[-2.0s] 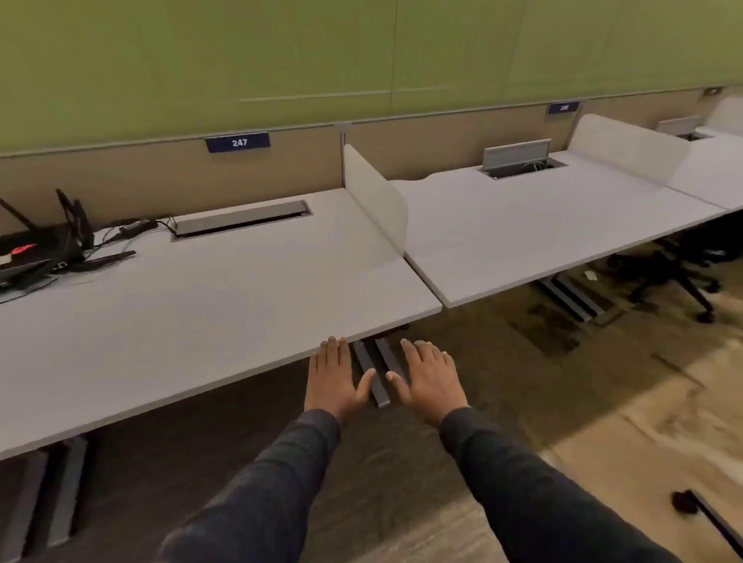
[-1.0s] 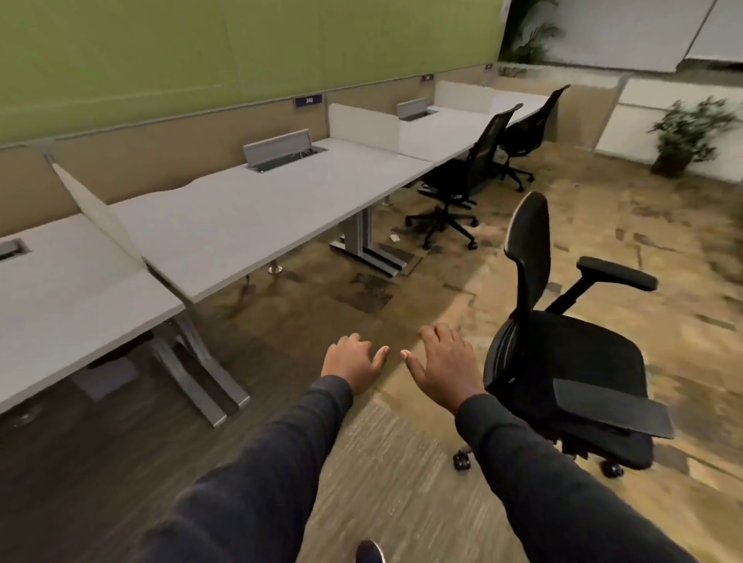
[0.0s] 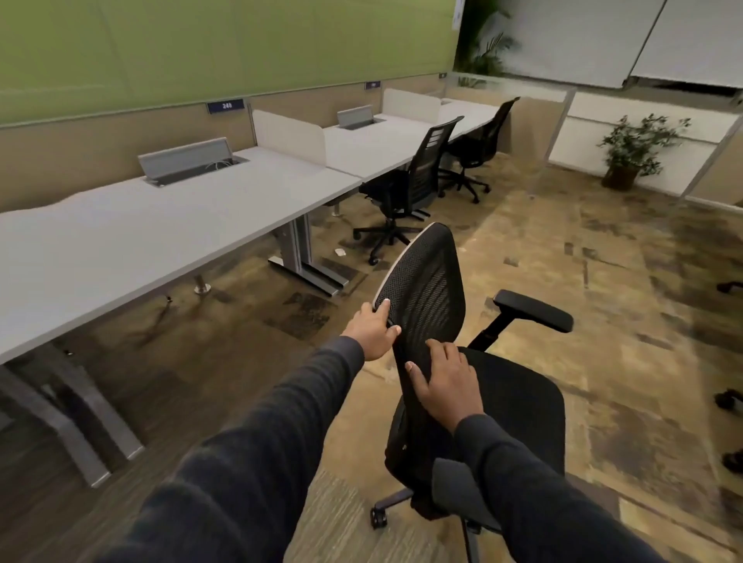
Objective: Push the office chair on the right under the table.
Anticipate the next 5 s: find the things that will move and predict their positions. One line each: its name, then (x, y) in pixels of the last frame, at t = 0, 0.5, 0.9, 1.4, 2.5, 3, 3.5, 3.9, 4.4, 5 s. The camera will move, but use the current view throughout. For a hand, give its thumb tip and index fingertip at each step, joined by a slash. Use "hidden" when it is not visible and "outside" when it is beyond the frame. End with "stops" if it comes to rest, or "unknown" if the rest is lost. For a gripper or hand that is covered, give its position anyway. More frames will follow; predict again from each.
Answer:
black mesh-back office chair: (459, 389) (452, 407) (466, 433) (489, 445) (449, 392) (379, 361) (284, 340) (225, 323) (195, 289) (178, 271)
left hand: (397, 327)/(384, 300) (410, 373)/(398, 344) (417, 356)/(407, 372) (442, 357)/(422, 350) (393, 344)/(367, 362) (329, 327)/(312, 348) (238, 305)/(224, 326) (174, 286)/(165, 309) (153, 259)/(145, 274) (135, 243)/(124, 261)
right hand: (411, 362)/(431, 341) (405, 315)/(425, 305) (406, 374)/(431, 346) (487, 453)/(497, 412) (451, 397)/(463, 374) (398, 337)/(410, 327) (303, 290)/(324, 293) (240, 270)/(262, 274) (209, 238)/(231, 244) (186, 219)/(207, 229)

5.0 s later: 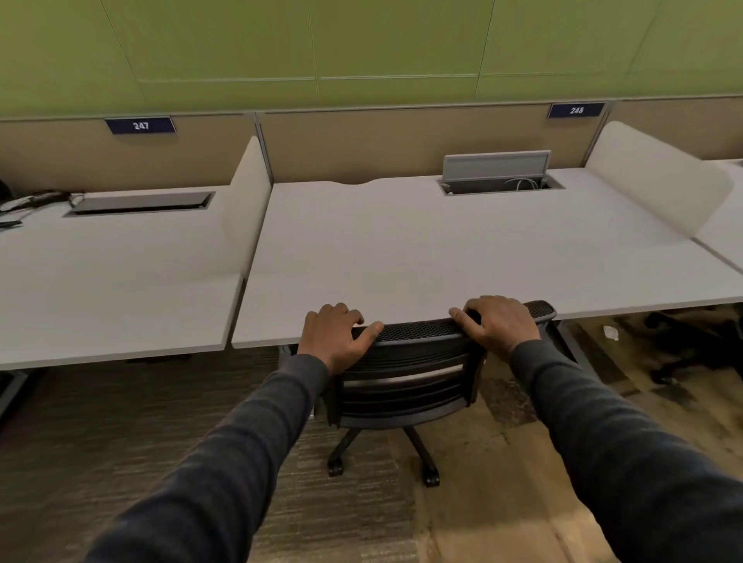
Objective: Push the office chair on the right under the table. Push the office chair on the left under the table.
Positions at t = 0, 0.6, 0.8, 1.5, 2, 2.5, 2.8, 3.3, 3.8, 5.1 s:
black mesh-back office chair: (404, 381) (401, 371) (394, 374) (352, 377) stops
left hand: (377, 323)/(359, 325) (368, 314)/(349, 316) (354, 316)/(340, 314) outside outside outside outside outside outside outside
right hand: (452, 310)/(470, 321) (443, 303)/(459, 314) (428, 303)/(443, 313) (58, 445)/(120, 405) outside outside outside outside outside outside

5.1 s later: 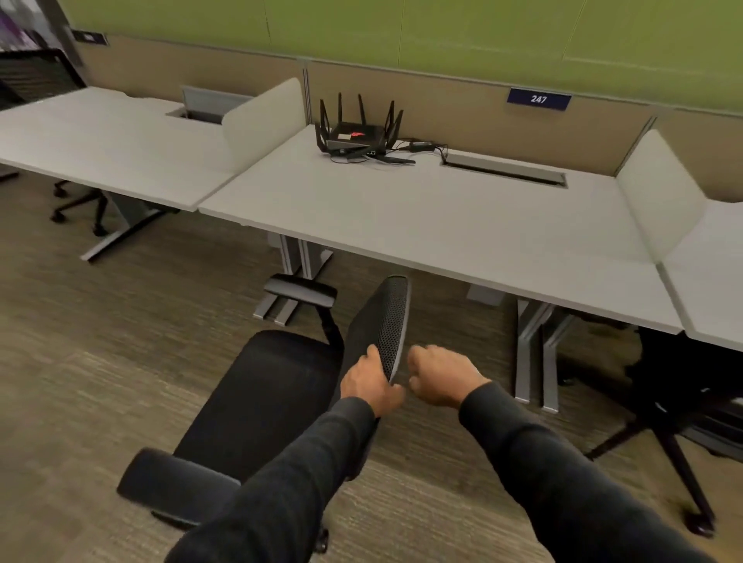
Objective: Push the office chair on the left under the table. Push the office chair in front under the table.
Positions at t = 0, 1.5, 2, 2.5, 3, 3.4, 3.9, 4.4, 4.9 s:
black mesh-back office chair: (319, 400) (326, 387) (328, 338) (329, 315) (334, 309) (337, 307) (243, 329) stops
left hand: (400, 388)/(374, 355) (253, 392)/(266, 356) (272, 299)/(282, 278) (284, 252)/(284, 230) (291, 245)/(291, 229) (298, 244)/(294, 229) (221, 240)/(213, 225) outside outside
right hand: (408, 378)/(411, 363) (270, 407)/(292, 369) (283, 311)/(302, 290) (297, 260)/(316, 248) (301, 251)/(321, 241) (311, 252)/(328, 241) (229, 234)/(252, 213) outside outside

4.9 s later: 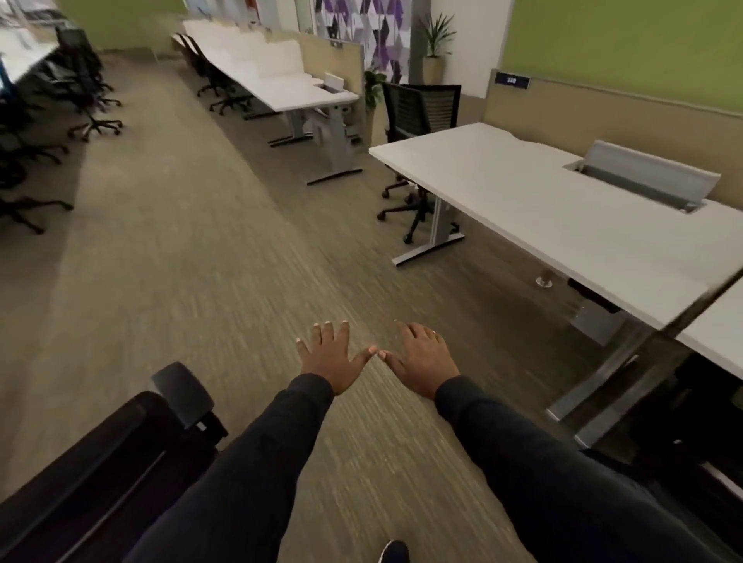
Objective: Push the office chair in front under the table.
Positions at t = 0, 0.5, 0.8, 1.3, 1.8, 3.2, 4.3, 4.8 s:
black mesh-back office chair: (104, 488) (104, 488) (104, 488) (74, 517) (89, 515) (267, 427) (367, 322) (383, 273)
left hand: (372, 345)/(343, 320) (267, 328)/(243, 315) (202, 364)/(190, 348) (79, 451)/(88, 440) (92, 485)/(100, 470) (336, 381)/(338, 364) (427, 284)/(429, 272) (421, 236)/(426, 226)
right hand: (380, 349)/(399, 326) (269, 346)/(288, 320) (197, 377)/(222, 349) (76, 442)/(113, 409) (86, 435)/(128, 432) (339, 326)/(347, 337) (438, 247)/(445, 269) (430, 213)/(438, 230)

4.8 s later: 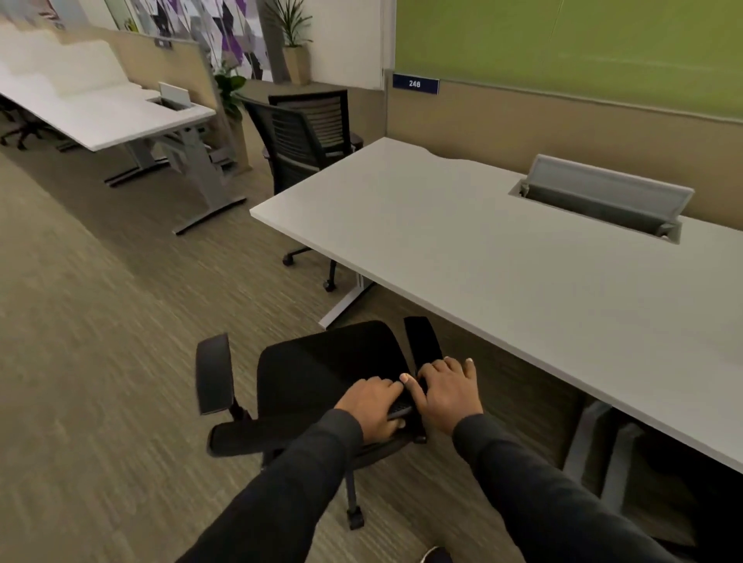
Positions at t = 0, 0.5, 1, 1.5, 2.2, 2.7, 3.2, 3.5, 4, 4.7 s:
black mesh-back office chair: (331, 412) (343, 335) (344, 327) (340, 330) (354, 353) (392, 384) (420, 394) (421, 386) (436, 375) (436, 374)
left hand: (402, 418)/(399, 385) (362, 337)/(377, 308) (345, 321)/(368, 301) (318, 281)/(311, 263) (278, 275)/(257, 276) (319, 300)/(298, 306) (337, 300)/(325, 304) (349, 269)/(328, 279) (392, 273)/(373, 253) (385, 274)/(368, 280)
right hand: (407, 374)/(421, 385) (378, 311)/(402, 317) (357, 320)/(388, 311) (336, 318)/(363, 303) (369, 351)/(382, 332) (401, 393)/(439, 381) (518, 367)/(521, 403) (519, 352)/(528, 387) (535, 327)/(560, 363) (529, 324)/(535, 353)

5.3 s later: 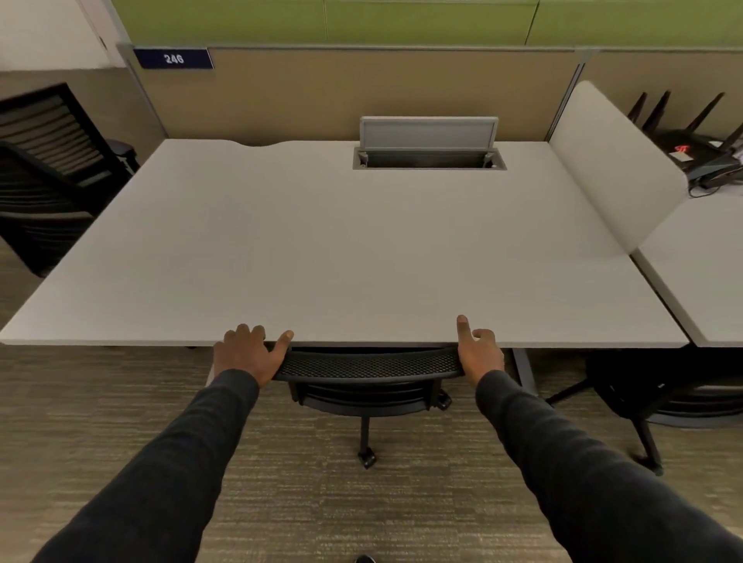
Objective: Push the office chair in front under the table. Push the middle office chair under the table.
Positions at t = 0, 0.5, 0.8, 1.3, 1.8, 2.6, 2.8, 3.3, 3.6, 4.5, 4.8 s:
black mesh-back office chair: (673, 389) (673, 389) (673, 389) (673, 389) (673, 389) (650, 379) (645, 381) (655, 398) (684, 408) (724, 395) (724, 384)
black mesh-back office chair: (366, 378) (339, 376) stops
left hand: (288, 332)/(260, 342) (466, 335)/(419, 329) (652, 373)/(581, 356) outside/(737, 346) outside outside outside outside outside outside outside
right hand: (461, 319)/(472, 332) (573, 344)/(580, 348) outside/(735, 372) outside outside outside outside outside outside outside outside

